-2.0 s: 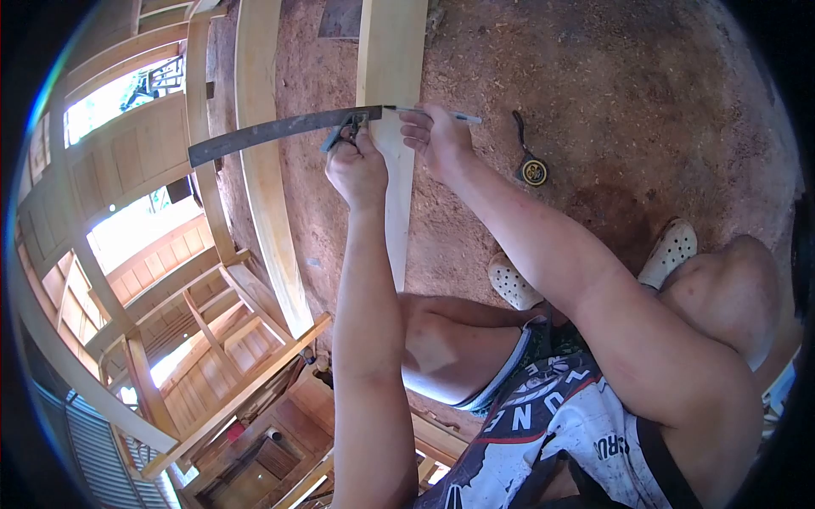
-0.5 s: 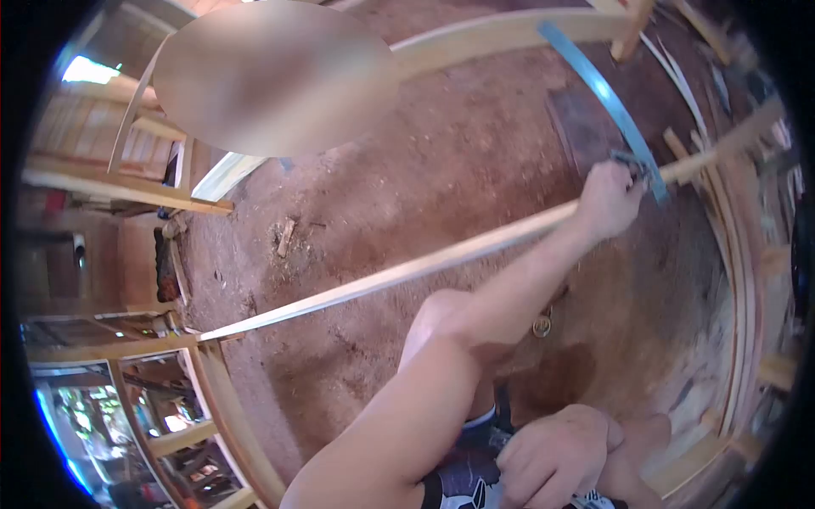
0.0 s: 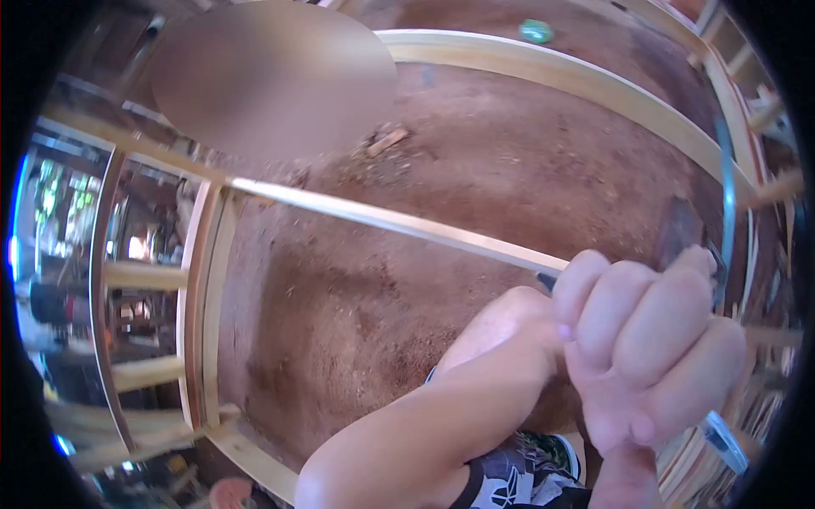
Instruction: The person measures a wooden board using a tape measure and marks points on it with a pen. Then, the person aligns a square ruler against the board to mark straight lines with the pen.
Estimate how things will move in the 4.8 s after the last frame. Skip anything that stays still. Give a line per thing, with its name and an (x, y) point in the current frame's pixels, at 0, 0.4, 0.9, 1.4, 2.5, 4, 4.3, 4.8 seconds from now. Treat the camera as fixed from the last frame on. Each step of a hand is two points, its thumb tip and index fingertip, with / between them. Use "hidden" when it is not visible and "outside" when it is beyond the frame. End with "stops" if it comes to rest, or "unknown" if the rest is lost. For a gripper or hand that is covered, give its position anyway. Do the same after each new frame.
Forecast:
metal combination square: (727, 216) (695, 148) (675, 129) (705, 211) (738, 263) (731, 295) stops
clear ballpoint pen: (643, 363) (257, 353) (452, 301) (677, 382) (713, 468) (702, 345) stops
left hand: (709, 281)/(701, 277) (683, 228)/(676, 225) (684, 205)/(676, 205) (706, 253)/(702, 254) (724, 283)/(719, 278) (710, 315)/(709, 309) stops
right hand: outside/(646, 423) (234, 423)/(264, 406) (410, 490)/(302, 422) (667, 409)/(653, 392) (719, 455)/(711, 461) (709, 342)/(707, 334) stops

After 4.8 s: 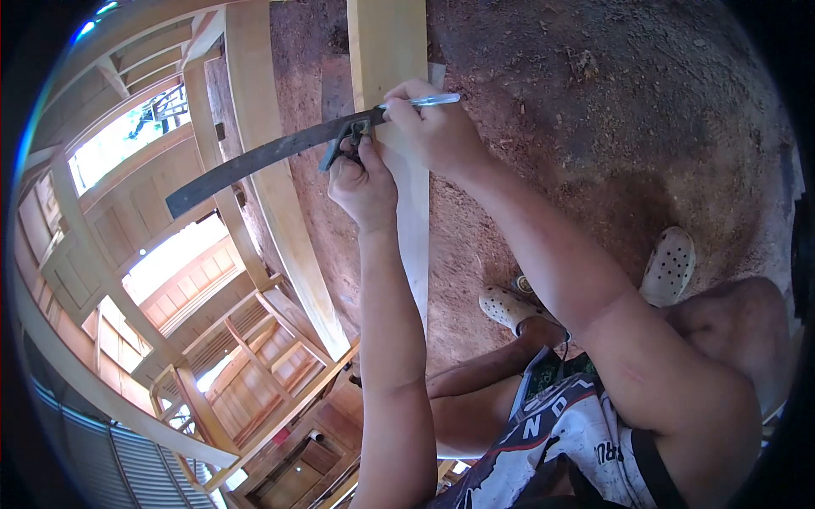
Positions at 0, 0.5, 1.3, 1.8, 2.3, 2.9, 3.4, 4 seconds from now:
clear ballpoint pen: (420, 102) (420, 102) (456, 90) (447, 113) (440, 112) (441, 109) (444, 113) (445, 120)
right hand: (398, 100)/(396, 102) (400, 99)/(400, 100) (436, 83)/(422, 83) (436, 100)/(416, 100) (432, 100)/(413, 100) (433, 99)/(414, 97) (431, 101)/(413, 100) (431, 109)/(413, 110)

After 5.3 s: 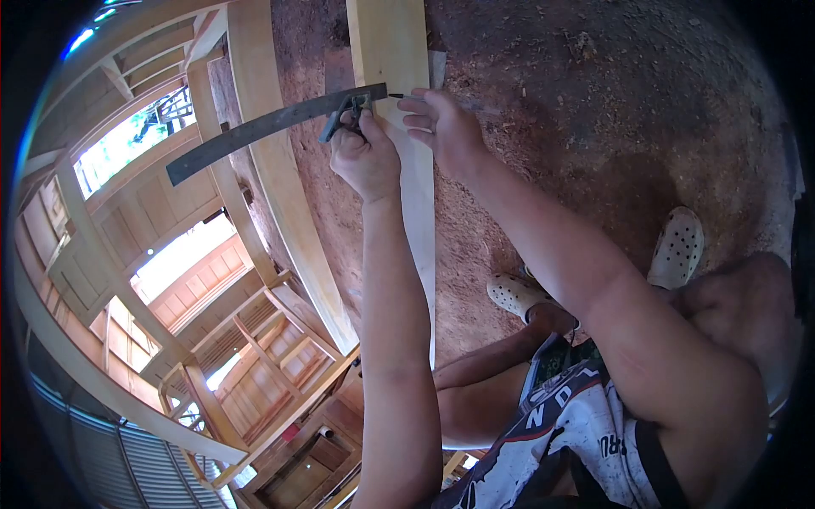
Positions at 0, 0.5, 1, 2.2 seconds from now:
metal combination square: (293, 115) (247, 163) (268, 265) (705, 169)
clear ballpoint pen: (438, 101) (510, 120) hidden hidden
black and yellow tape measure: (530, 270) (530, 270) (525, 279) (710, 433)
left hand: (365, 113)/(368, 123) (303, 147)/(302, 144) (290, 277)/(302, 264) (672, 264)/(660, 252)
right hand: (428, 90)/(413, 91) (485, 99)/(476, 97) (523, 273)/(511, 263) (710, 425)/(714, 420)

